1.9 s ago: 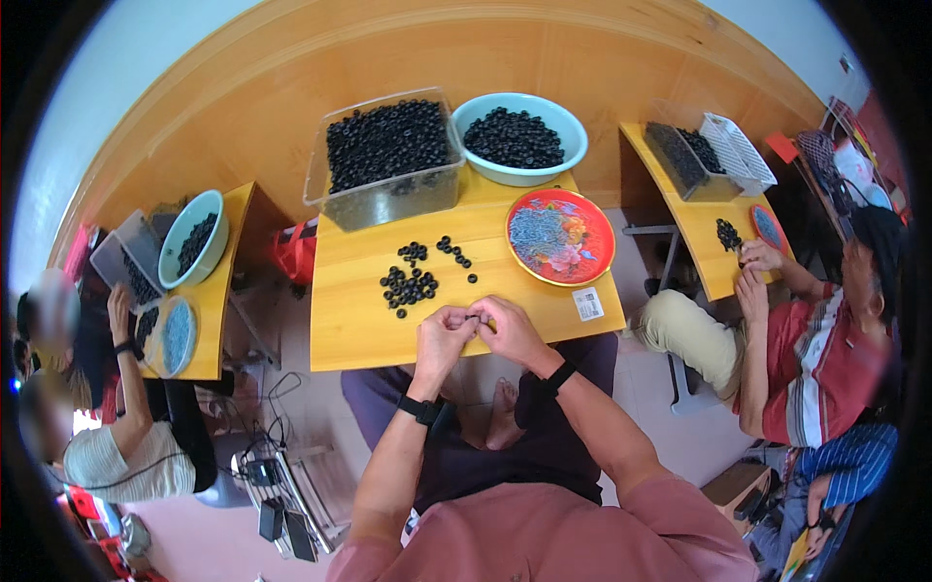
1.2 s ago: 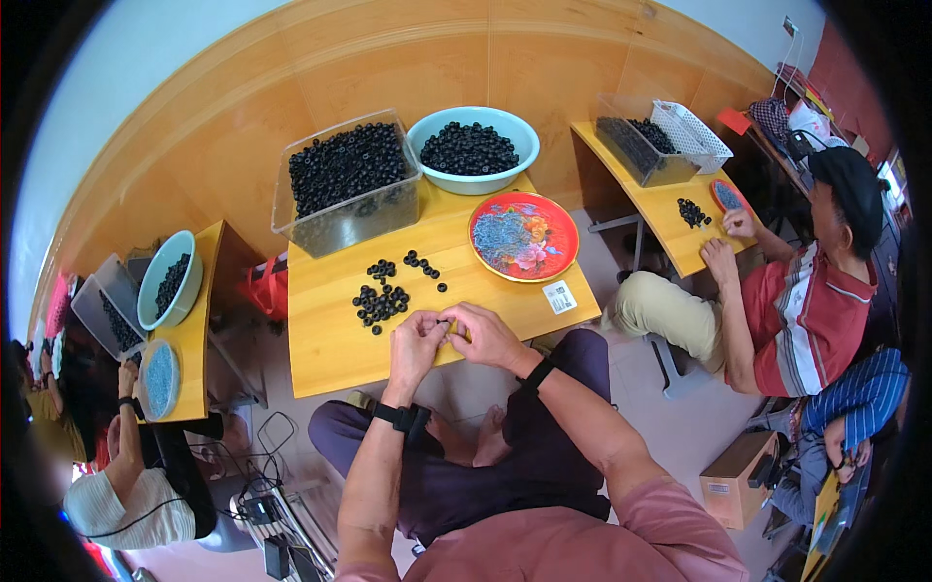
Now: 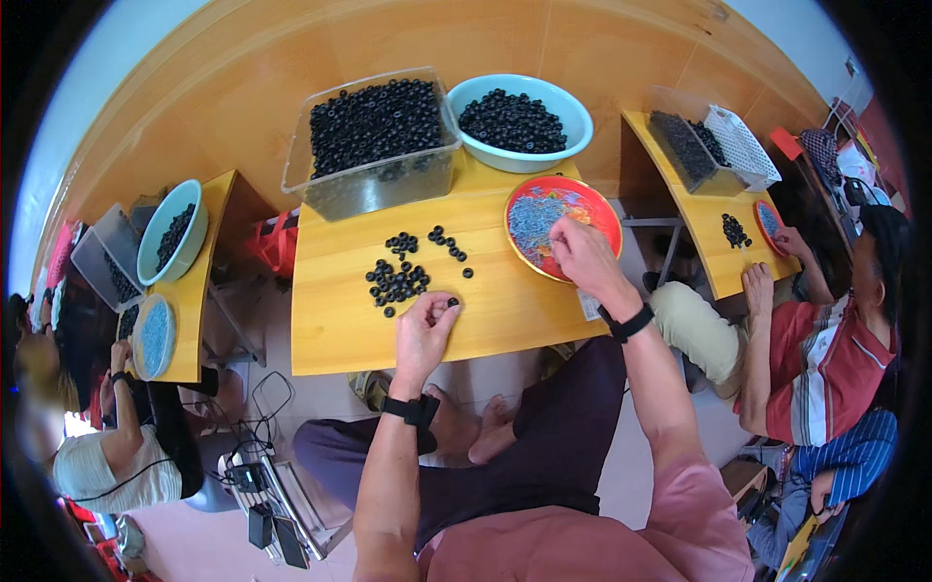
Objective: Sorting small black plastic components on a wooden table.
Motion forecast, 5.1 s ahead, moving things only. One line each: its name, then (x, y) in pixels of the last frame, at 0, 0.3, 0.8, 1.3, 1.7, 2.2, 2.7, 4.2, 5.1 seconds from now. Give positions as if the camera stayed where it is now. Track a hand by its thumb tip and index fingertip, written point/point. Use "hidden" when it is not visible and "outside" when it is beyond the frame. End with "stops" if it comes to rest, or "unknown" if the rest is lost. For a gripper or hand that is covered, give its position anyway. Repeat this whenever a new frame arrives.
thin metal axle pin: hidden (484, 297) (462, 304) (465, 302) (464, 299) (464, 303) hidden hidden hidden
right hand: (556, 242)/(554, 236) (487, 291)/(484, 282) (466, 304)/(473, 295) (471, 300)/(476, 296) (472, 300)/(473, 295) (465, 305)/(470, 298) (450, 257)/(442, 252) (476, 298)/(472, 288) (474, 298)/(468, 292)

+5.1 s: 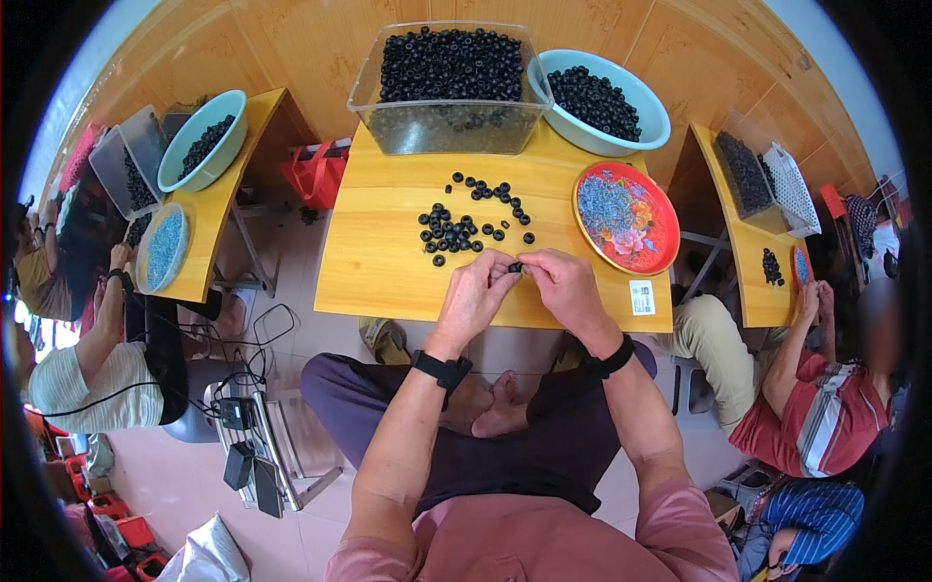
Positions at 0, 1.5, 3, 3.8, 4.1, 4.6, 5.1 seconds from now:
small black plastic wheel: (514, 268) (512, 274) (511, 292) (513, 300) (514, 297) hidden hidden
left hand: (515, 276)/(506, 265) (518, 283)/(510, 263) (528, 304)/(506, 295) (530, 302)/(512, 294) (530, 300)/(513, 290) (519, 288)/(518, 283) (507, 282)/(502, 285)
right hand: (530, 265)/(525, 258) (520, 268)/(524, 266) (517, 293)/(523, 291) (517, 293)/(524, 290) (516, 290)/(522, 286) (638, 135)/(649, 107) (533, 245)/(537, 234)

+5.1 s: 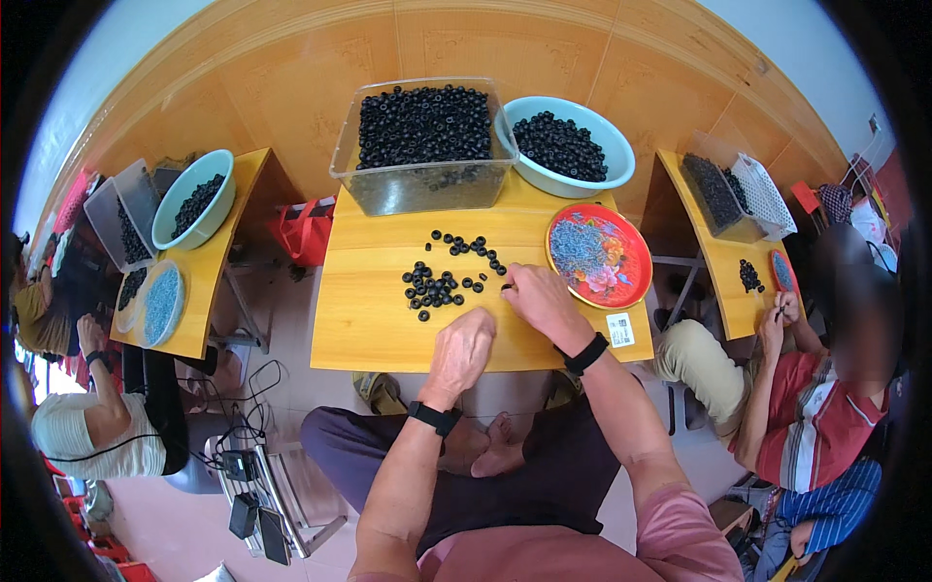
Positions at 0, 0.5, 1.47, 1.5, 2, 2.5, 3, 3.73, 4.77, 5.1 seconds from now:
small black plastic wheel: (505, 288) (500, 320) (497, 321) (496, 321) (483, 311) (479, 312) (486, 314) (491, 316) (485, 309) (485, 310)
small black plastic wheel: (484, 276) (484, 276) (484, 276) (484, 276) (484, 276) (484, 276) (484, 276) (484, 276) (483, 279) (497, 308)
left hand: (489, 329)/(485, 333) (498, 328)/(495, 315) (497, 328)/(489, 317) (496, 328)/(489, 317) (484, 316)/(478, 307) (482, 319)/(475, 309) (489, 321)/(479, 313) (494, 322)/(486, 312) (490, 313)/(480, 304) (490, 316)/(481, 305)
right hand: (511, 292)/(515, 280) (504, 322)/(499, 320) (600, 275)/(598, 273) (602, 274)/(599, 272) (504, 321)/(505, 310) (489, 326)/(496, 320) (503, 311)/(507, 308) (504, 314)/(503, 309) (493, 277)/(494, 274) (503, 311)/(504, 305)

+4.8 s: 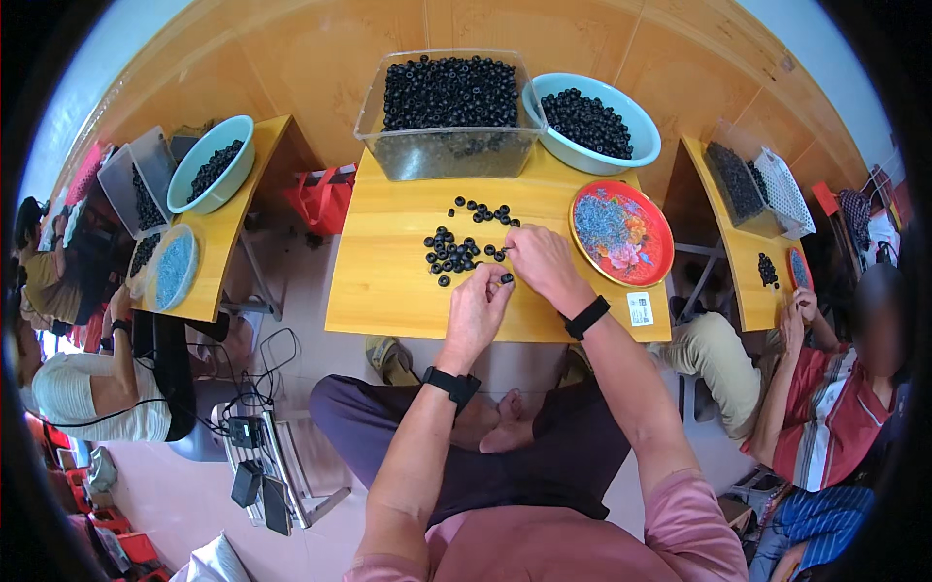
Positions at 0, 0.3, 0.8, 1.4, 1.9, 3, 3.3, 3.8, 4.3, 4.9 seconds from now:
small black plastic wheel: (507, 278) (506, 280) (508, 281) (510, 283) (508, 284) (517, 293) (519, 299) (519, 302) hidden hidden
small black plastic wheel: (505, 249) (518, 278) (519, 279) (516, 281) (514, 282) (523, 291) (524, 297) hidden hidden hidden
left hand: (510, 283)/(501, 274) (510, 286)/(502, 275) (510, 287)/(503, 278) (512, 289)/(505, 282) (510, 291)/(504, 287) (525, 301)/(511, 287) (531, 305)/(511, 299) (529, 306)/(512, 303) (532, 308)/(512, 301) (517, 298)/(514, 293)
right hand: (514, 248)/(516, 245) (523, 282)/(525, 276) (524, 282)/(524, 273) (525, 278)/(521, 275) (522, 279)/(520, 280) (523, 294)/(524, 288) (526, 296)/(527, 292) (522, 297)/(524, 294) (545, 297)/(540, 295) (479, 205)/(474, 202)

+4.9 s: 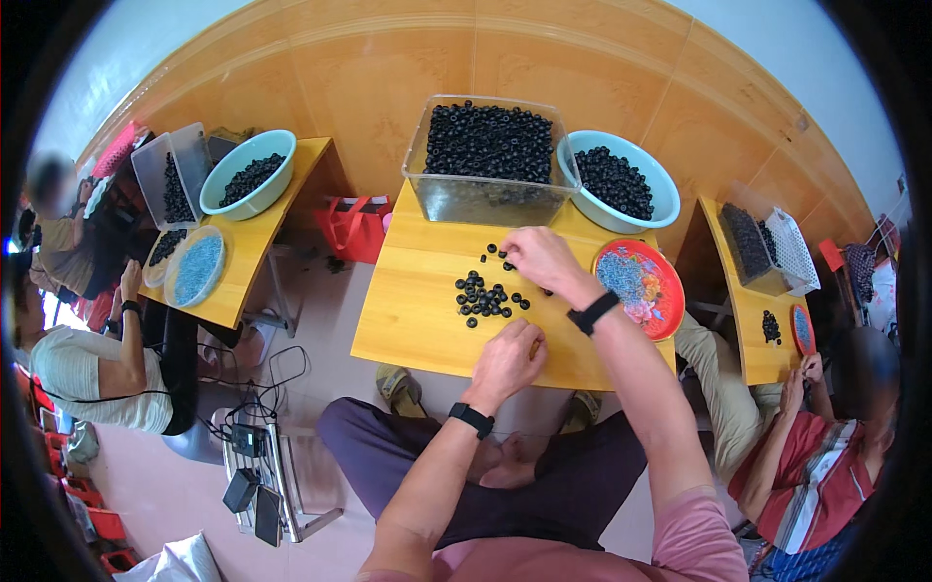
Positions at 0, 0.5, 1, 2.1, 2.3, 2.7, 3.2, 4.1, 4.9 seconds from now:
small black plastic wheel: (484, 259) hidden hidden (537, 336) (533, 335) (535, 337) (534, 336) (530, 331) (536, 337)
right hand: (513, 253)/(508, 249) (504, 259)/(502, 257) (555, 315)/(559, 305) (557, 334)/(553, 327) (617, 310)/(614, 308) (645, 315)/(641, 314) (641, 326)/(642, 327) (539, 345)/(540, 334) (552, 339)/(556, 332)

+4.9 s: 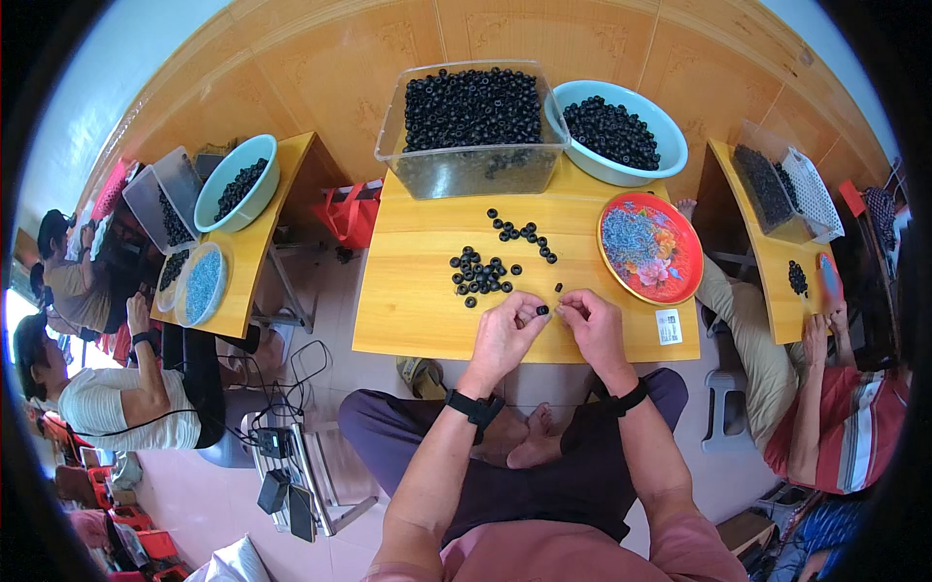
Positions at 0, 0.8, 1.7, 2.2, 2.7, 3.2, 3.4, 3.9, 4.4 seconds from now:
small black plastic wheel: (558, 287) (558, 287) (560, 288) (559, 301) (557, 304) (551, 306) (553, 306) (550, 309) hidden
right hand: (560, 309)/(563, 302) (558, 311)/(558, 306) (568, 289)/(561, 284) (562, 298)/(561, 297) (563, 305)/(561, 301) (562, 307)/(560, 299) (562, 308)/(558, 300) (559, 306)/(555, 300) (551, 311)/(542, 299)

